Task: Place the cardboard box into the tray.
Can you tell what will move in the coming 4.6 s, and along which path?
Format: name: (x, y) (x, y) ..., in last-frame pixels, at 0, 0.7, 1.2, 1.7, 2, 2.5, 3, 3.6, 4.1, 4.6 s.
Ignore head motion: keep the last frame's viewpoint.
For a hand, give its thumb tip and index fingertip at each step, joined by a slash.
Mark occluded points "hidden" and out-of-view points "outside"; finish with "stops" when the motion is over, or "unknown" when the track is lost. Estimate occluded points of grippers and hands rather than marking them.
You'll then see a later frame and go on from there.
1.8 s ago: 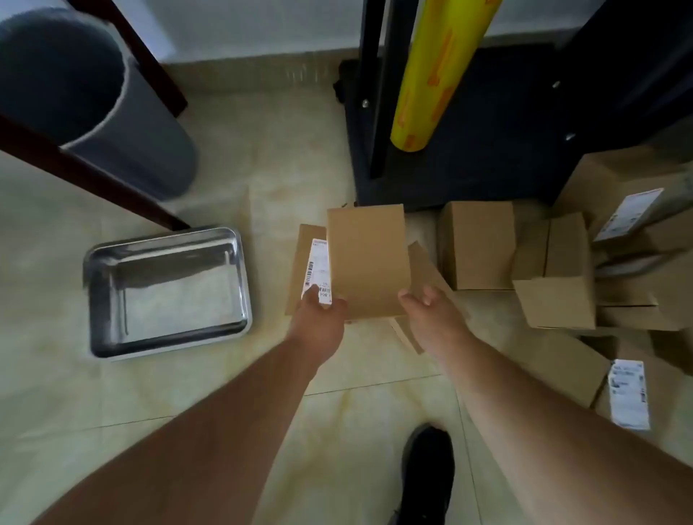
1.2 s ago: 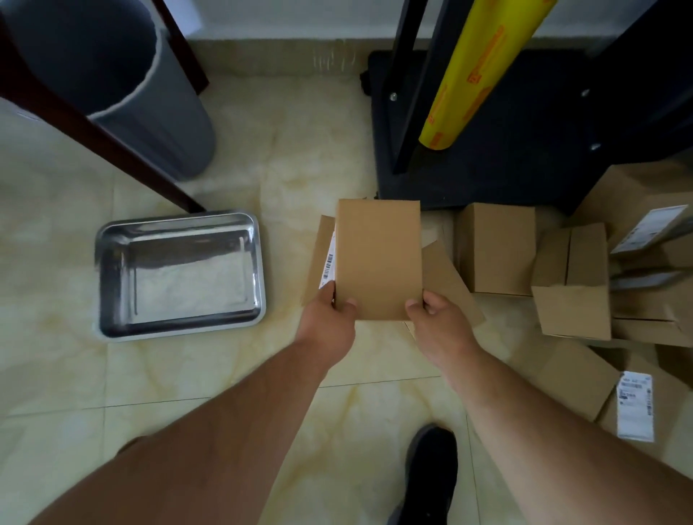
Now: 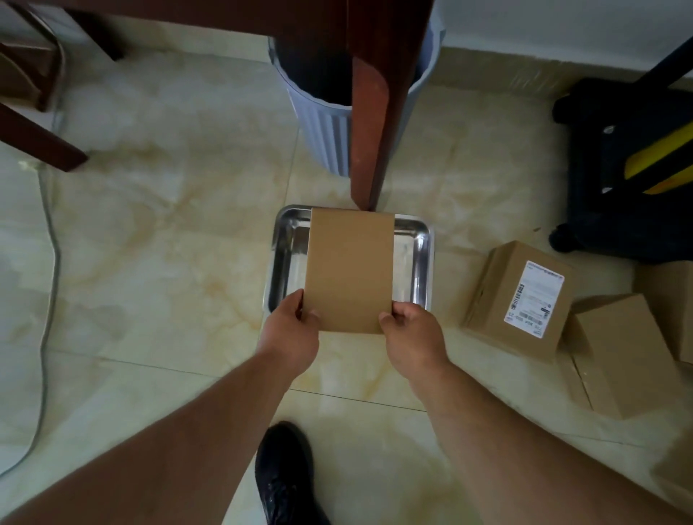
plain brown cardboard box: (349, 271) (318, 271) (311, 298) (307, 301) (305, 300) stops
cardboard box with white shipping label: (522, 299) (522, 299) (522, 299) (522, 299) (522, 299) (522, 299) (522, 299) (533, 299) (517, 294) (436, 286)
left hand: (307, 306)/(311, 288) (279, 306)/(286, 288) (271, 334)/(275, 314) (267, 336)/(266, 316) (270, 337)/(268, 319) (313, 353)/(284, 332) (485, 337)/(458, 309) (498, 328)/(488, 315) (482, 332)/(474, 316) (404, 330)/(401, 317)
right hand: (387, 315)/(379, 322) (344, 305)/(341, 302) (333, 334)/(331, 332) (329, 335)/(328, 333) (326, 336)/(326, 335) (395, 342)/(402, 335) (552, 353)/(554, 349) (542, 347)/(539, 352) (537, 344)/(526, 338) (463, 334)/(452, 328)

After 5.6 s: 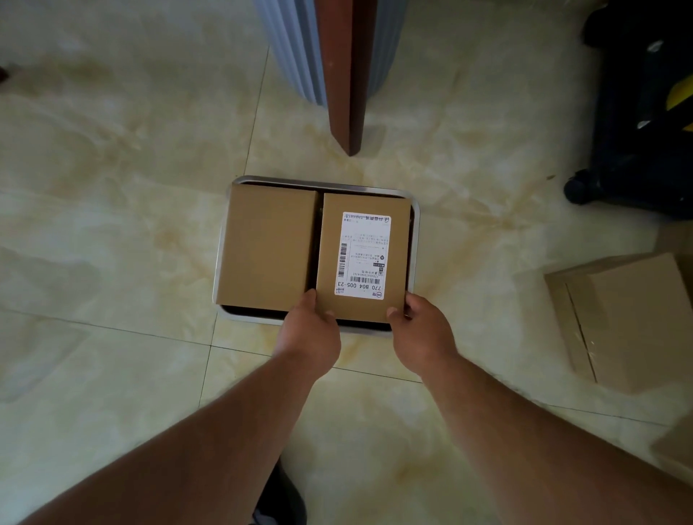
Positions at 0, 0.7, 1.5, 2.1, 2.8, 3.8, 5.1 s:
plain brown cardboard box: (623, 322) (623, 322) (623, 322) (623, 322) (597, 310) (548, 301) (295, 222)
left hand: (323, 309)/(313, 289) (319, 322)/(316, 296) (359, 339)/(341, 317) (450, 367)/(429, 350) (641, 365)/(581, 338) (590, 360)/(564, 321) (214, 281)/(203, 247)
right hand: (394, 306)/(387, 298) (392, 316)/(391, 310) (475, 347)/(484, 331) (542, 373)/(538, 363) outside (657, 354)/(655, 337) (322, 278)/(318, 282)

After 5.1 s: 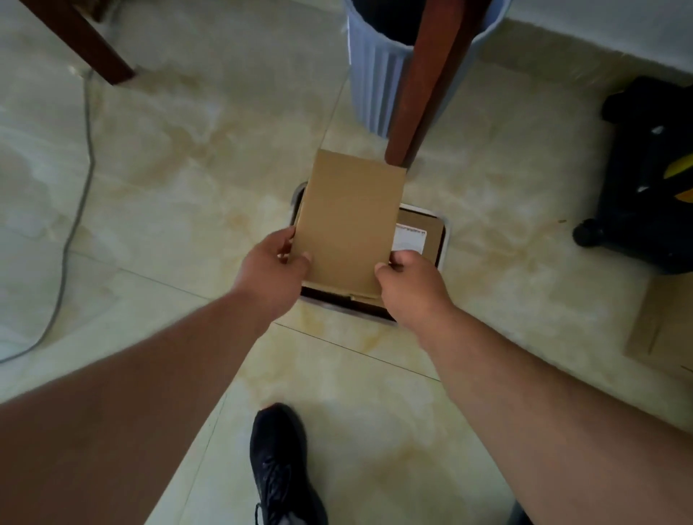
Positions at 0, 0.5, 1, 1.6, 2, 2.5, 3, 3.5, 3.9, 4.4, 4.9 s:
plain brown cardboard box: (348, 224) (322, 216) (322, 224) (304, 219) stops
left hand: (304, 251)/(295, 226) (273, 238)/(270, 218) (275, 246)/(264, 223) (435, 263)/(422, 227) (568, 365)/(538, 324) (681, 442)/(642, 393) outside outside outside outside outside/(683, 352)
right hand: (382, 262)/(375, 266) (347, 253)/(341, 254) (349, 256)/(350, 258) (488, 295)/(483, 297) (614, 384)/(621, 394) outside outside outside outside outside outside

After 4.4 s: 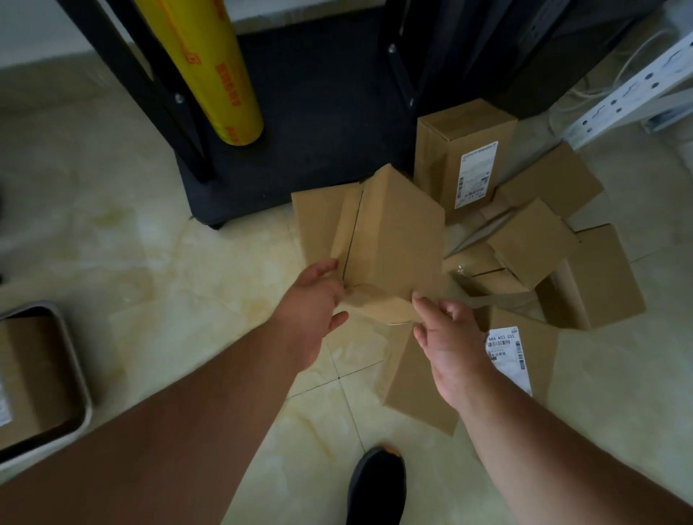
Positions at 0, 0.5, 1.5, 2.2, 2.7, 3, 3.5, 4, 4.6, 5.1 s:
brown cardboard box with side label: (388, 244) (265, 275) (55, 350) (18, 376) (16, 368) (11, 364) (9, 360) (7, 358) outside outside
left hand: (340, 286)/(339, 262) (204, 321)/(203, 321) outside outside outside outside outside outside outside/(5, 484) (144, 433)/(149, 435)
right hand: (411, 292)/(417, 311) (264, 336)/(289, 313) (24, 400)/(44, 386) outside outside outside outside outside (19, 429)/(69, 402) (227, 388)/(257, 372)

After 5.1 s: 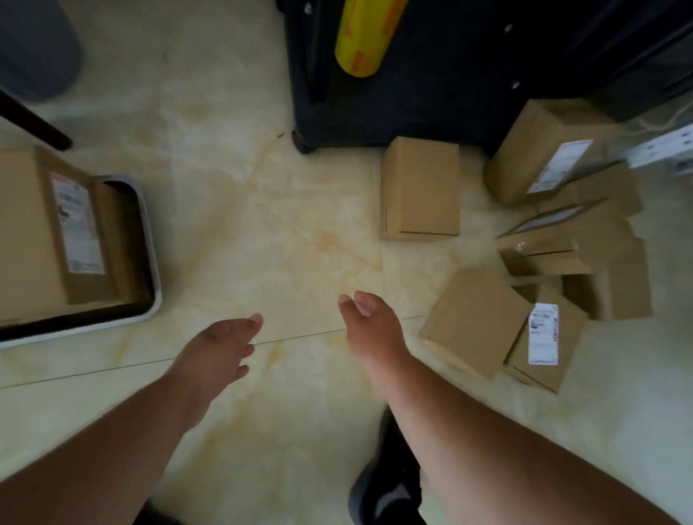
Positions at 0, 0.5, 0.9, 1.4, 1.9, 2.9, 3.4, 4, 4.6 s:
brown cardboard box with side label: (476, 322) (476, 322) (476, 322) (469, 324) (478, 326) (305, 234) (40, 174) outside outside
left hand: (260, 318)/(256, 323) (410, 323)/(377, 322) (464, 328)/(431, 317) (474, 331)/(454, 319) (476, 345)/(468, 326) (216, 306)/(222, 267) outside outside outside
right hand: (344, 293)/(355, 290) (472, 332)/(473, 334) (512, 356)/(511, 364) (504, 363)/(494, 374) (516, 370)/(517, 388) (348, 282)/(350, 281) outside outside outside

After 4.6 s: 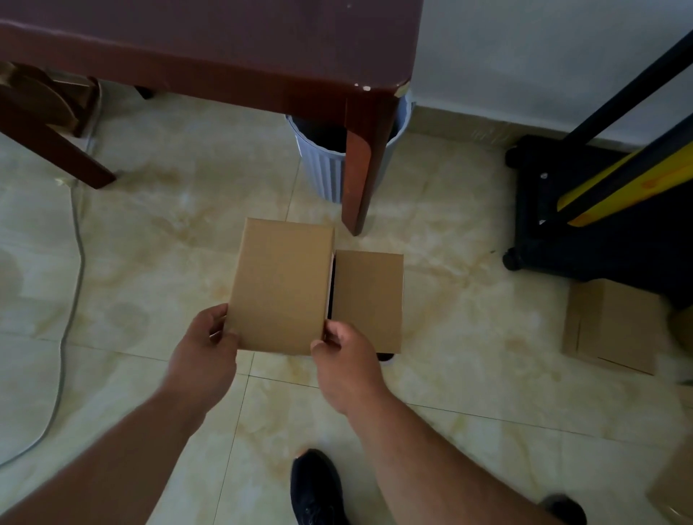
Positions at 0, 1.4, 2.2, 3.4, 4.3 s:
left hand: (231, 330)/(233, 305) (338, 354)/(318, 311) (607, 391)/(571, 365) (621, 353)/(603, 342) (628, 367)/(610, 340)
right hand: (315, 338)/(320, 318) (342, 359)/(354, 336) (648, 403)/(630, 409) (650, 368)/(636, 371) (686, 370)/(672, 379)

